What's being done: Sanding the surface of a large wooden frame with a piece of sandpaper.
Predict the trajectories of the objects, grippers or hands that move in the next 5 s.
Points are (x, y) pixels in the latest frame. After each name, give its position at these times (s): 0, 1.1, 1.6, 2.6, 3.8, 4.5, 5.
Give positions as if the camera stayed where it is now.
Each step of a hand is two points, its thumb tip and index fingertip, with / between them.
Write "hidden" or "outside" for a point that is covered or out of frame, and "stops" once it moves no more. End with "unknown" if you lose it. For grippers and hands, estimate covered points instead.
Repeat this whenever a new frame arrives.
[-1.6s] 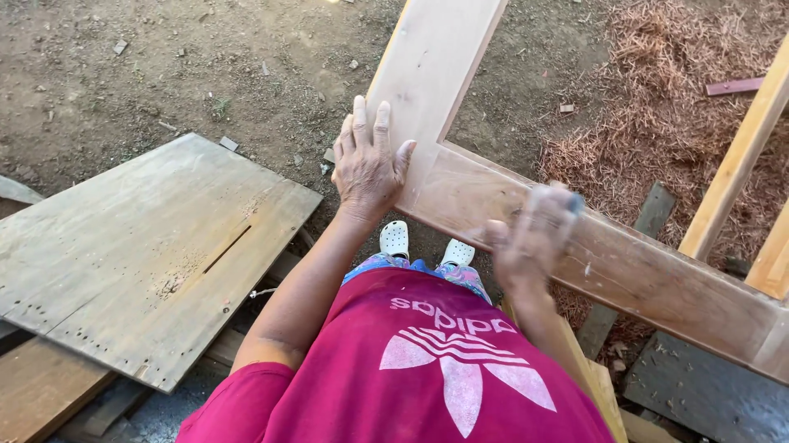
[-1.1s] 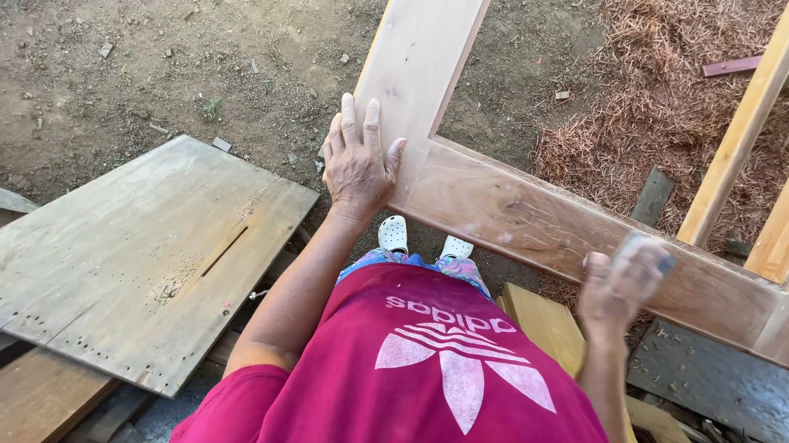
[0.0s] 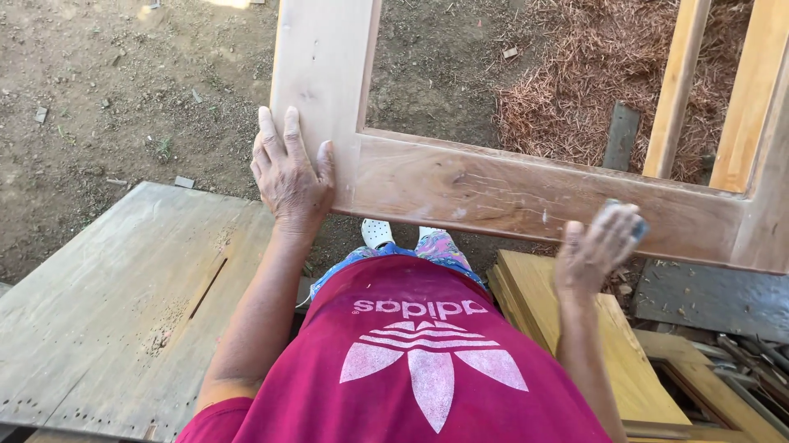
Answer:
small blue-gray sandpaper piece: (623, 221) (496, 188) (517, 196) (683, 225) (775, 196) outside (776, 176)
left hand: (327, 146)/(287, 109) (324, 145)/(284, 108) (323, 143)/(289, 108) (293, 127)/(262, 98) (299, 103)/(252, 95) (309, 116)/(274, 95) (299, 122)/(265, 98)
right hand: (566, 221)/(613, 201) (451, 225)/(483, 173) (476, 234)/(503, 183) (641, 237)/(682, 209) (746, 213)/(771, 178) (760, 43)/outside (746, 197)/(770, 161)

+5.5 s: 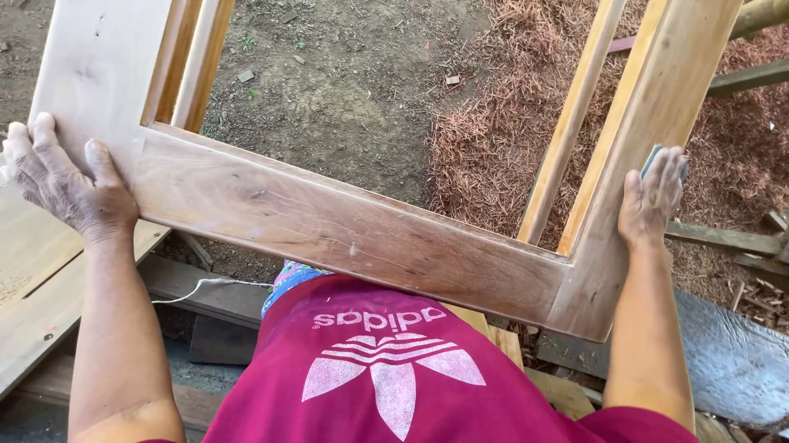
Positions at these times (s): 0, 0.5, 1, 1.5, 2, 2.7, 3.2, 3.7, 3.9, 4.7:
small blue-gray sandpaper piece: (664, 166) (592, 285) (639, 248) (371, 258) (501, 299) (446, 297) (270, 240) (398, 254) (267, 234) (184, 239)
left hand: (96, 145)/(45, 117) (78, 154)/(30, 124) (95, 147)/(42, 117) (95, 165)/(22, 132) (57, 152)/(58, 151) (70, 157)/(57, 147) (75, 159)/(62, 149) (78, 163)/(69, 156) (80, 165)/(72, 157) (217, 278)/(187, 224)
right hand: (633, 173)/(670, 148) (560, 298)/(596, 266) (600, 246)/(642, 230) (338, 288)/(371, 248) (459, 296)/(507, 282) (404, 299)/(443, 270) (241, 271)/(270, 221) (351, 262)/(404, 231) (236, 270)/(256, 217) (268, 239)/(270, 206)

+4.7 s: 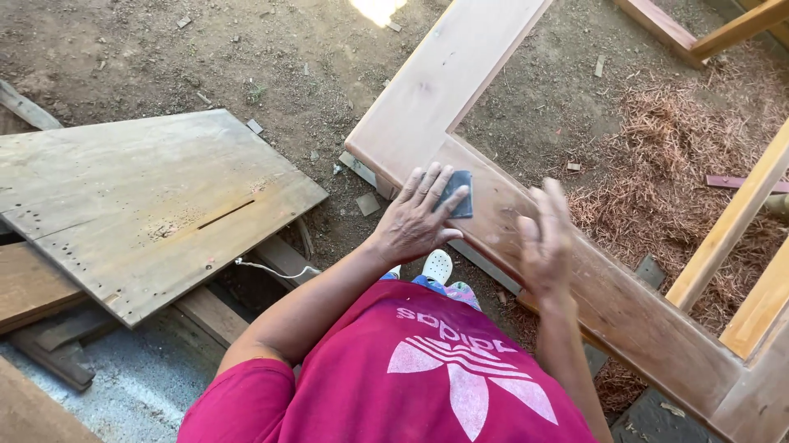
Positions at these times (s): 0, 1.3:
small blue-gray sandpaper piece: (452, 194) (394, 179)
left hand: (463, 235)/(462, 183) (439, 226)/(409, 167)
right hand: (528, 216)/(536, 191) (601, 246)/(597, 244)

